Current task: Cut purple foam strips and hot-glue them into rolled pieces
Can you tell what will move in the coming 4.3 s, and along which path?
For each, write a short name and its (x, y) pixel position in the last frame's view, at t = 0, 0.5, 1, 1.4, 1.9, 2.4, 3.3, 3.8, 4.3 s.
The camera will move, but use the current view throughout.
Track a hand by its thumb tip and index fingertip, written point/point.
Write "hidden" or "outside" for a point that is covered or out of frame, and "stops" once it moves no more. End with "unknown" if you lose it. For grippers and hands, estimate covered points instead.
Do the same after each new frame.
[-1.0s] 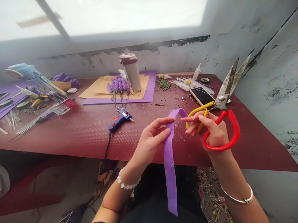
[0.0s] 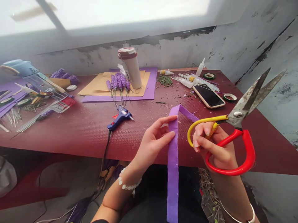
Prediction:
purple foam strip: (173, 151) (174, 146) (175, 143) (175, 144) (175, 145) (174, 148) (171, 150) (174, 140) (175, 139)
large scissors with red and yellow handles: (236, 120) (233, 122) (235, 123) (239, 125) (240, 126) (241, 131) (243, 134) (239, 135) (245, 139)
right hand: (194, 137)/(207, 137) (191, 139)/(206, 139) (191, 141)/(211, 142) (194, 141)/(214, 143) (194, 143)/(213, 143) (198, 140)/(213, 147) (200, 148)/(214, 151) (197, 153)/(212, 152) (198, 158)/(214, 155)

